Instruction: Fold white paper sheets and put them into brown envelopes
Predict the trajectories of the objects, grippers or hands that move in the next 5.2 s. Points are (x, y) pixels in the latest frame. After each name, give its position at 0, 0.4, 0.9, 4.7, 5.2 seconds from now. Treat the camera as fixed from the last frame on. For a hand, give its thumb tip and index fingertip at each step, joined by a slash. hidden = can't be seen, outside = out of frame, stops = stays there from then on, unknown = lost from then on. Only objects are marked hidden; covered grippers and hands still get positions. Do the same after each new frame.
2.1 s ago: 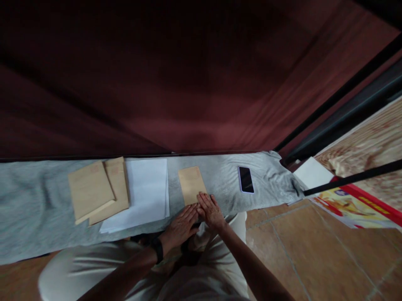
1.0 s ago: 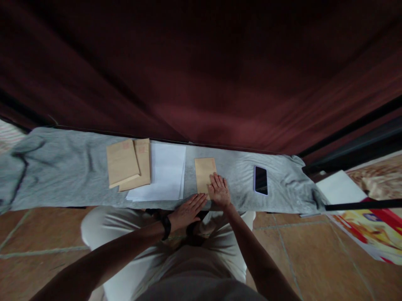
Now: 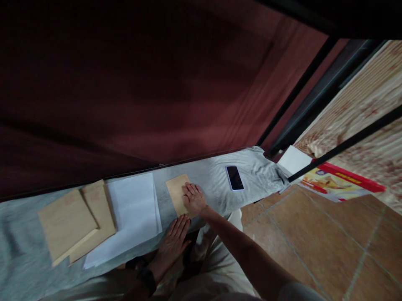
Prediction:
brown envelope: (182, 196) (182, 196) (184, 196) (211, 182) (211, 182)
pile of brown envelopes: (77, 222) (77, 222) (77, 222) (53, 233) (56, 230)
left hand: (188, 238)/(191, 221) (187, 237)/(190, 221) (186, 232)/(186, 217) (102, 231)/(111, 217) (53, 232)/(20, 239)
right hand: (184, 197)/(183, 188) (193, 196)/(191, 189) (195, 204)/(196, 206) (158, 214)/(151, 214) (163, 213)/(155, 209)

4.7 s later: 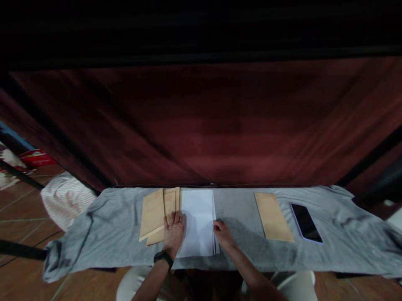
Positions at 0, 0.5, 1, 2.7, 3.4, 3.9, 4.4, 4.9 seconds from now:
white paper sheet: (197, 222) (197, 222) (196, 222) (195, 218) (243, 226) (241, 230) (235, 228) (236, 224)
left hand: (178, 226)/(183, 216) (157, 214)/(144, 211) unknown
right hand: (216, 229)/(210, 227) (220, 231)/(214, 223) (213, 231)/(208, 224) (213, 223)/(212, 224) (259, 231)/(262, 238) (259, 232)/(258, 235) (256, 226)/(254, 217) (239, 231)/(238, 219)

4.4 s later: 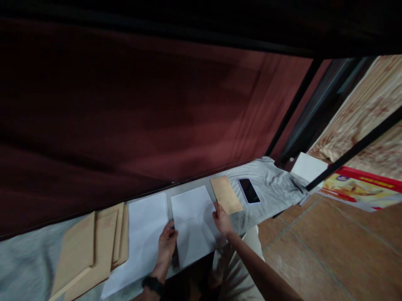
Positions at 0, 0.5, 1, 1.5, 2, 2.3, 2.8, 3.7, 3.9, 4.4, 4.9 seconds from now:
white paper sheet: (195, 222) (196, 218) (197, 219) (196, 217) (197, 217) (197, 217) (197, 218) (200, 222) (200, 219) (196, 215) (194, 213)
left hand: (177, 229)/(175, 222) (187, 222)/(186, 212) (192, 223)/(184, 213) (195, 209)/(195, 198) (189, 206)/(184, 197) (198, 227)/(199, 213) (197, 245)/(193, 228) (184, 262)/(188, 242) (179, 246)/(185, 235) (183, 239)/(184, 240) (179, 231)/(180, 235)
right hand: (214, 211)/(211, 204) (200, 222)/(198, 212) (203, 223)/(202, 210) (199, 217)/(198, 206) (207, 224)/(207, 209) (202, 232)/(199, 218) (218, 237)/(214, 221) (226, 232)/(218, 231) (224, 226)/(218, 227) (220, 218)/(217, 219) (216, 212)/(215, 207)

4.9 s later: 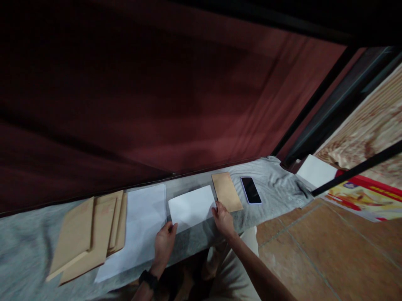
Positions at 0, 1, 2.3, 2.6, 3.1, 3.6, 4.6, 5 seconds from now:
left hand: (176, 225)/(176, 229) (174, 223)/(172, 216) (186, 211)/(179, 202) (186, 212)/(182, 201) (186, 213)/(179, 203) (195, 212)/(189, 202) (185, 221)/(180, 209) (184, 220)/(179, 211)
right hand: (215, 209)/(214, 204) (191, 213)/(190, 203) (201, 202)/(204, 192) (193, 206)/(193, 196) (200, 205)/(204, 193) (201, 205)/(203, 194) (197, 213)/(198, 202) (201, 214)/(203, 201)

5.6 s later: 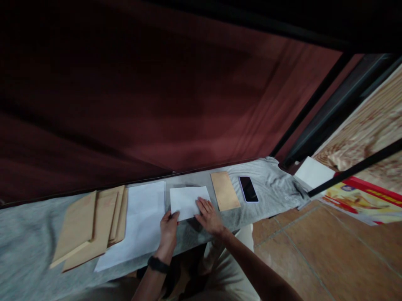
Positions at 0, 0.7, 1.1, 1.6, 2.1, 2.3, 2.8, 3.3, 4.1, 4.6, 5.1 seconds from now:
right hand: (197, 216)/(197, 202) (203, 202)/(199, 204) (200, 216)/(199, 226) (194, 211)/(192, 201) (193, 206)/(190, 198) (193, 206)/(190, 197) (199, 203)/(203, 192) (203, 199)/(206, 189) (206, 194)/(209, 185) (200, 205)/(202, 194) (204, 204)/(205, 194)

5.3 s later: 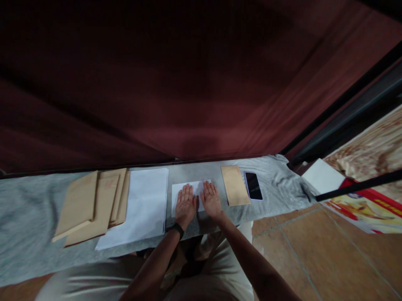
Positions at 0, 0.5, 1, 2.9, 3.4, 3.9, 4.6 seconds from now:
white paper sheet: (192, 197) (193, 197) (193, 198) (194, 197) (201, 195) (202, 199) (201, 200)
left hand: (194, 199)/(192, 187) (189, 200)/(186, 188) (187, 204)/(181, 193) (188, 214)/(187, 200) (202, 220)/(205, 205) (188, 221)/(202, 211) (190, 225)/(200, 215)
right hand: (202, 194)/(203, 185) (198, 196)/(198, 185) (208, 196)/(210, 186) (211, 196)/(214, 200) (208, 209)/(204, 209) (207, 217)/(206, 223) (189, 206)/(184, 199)

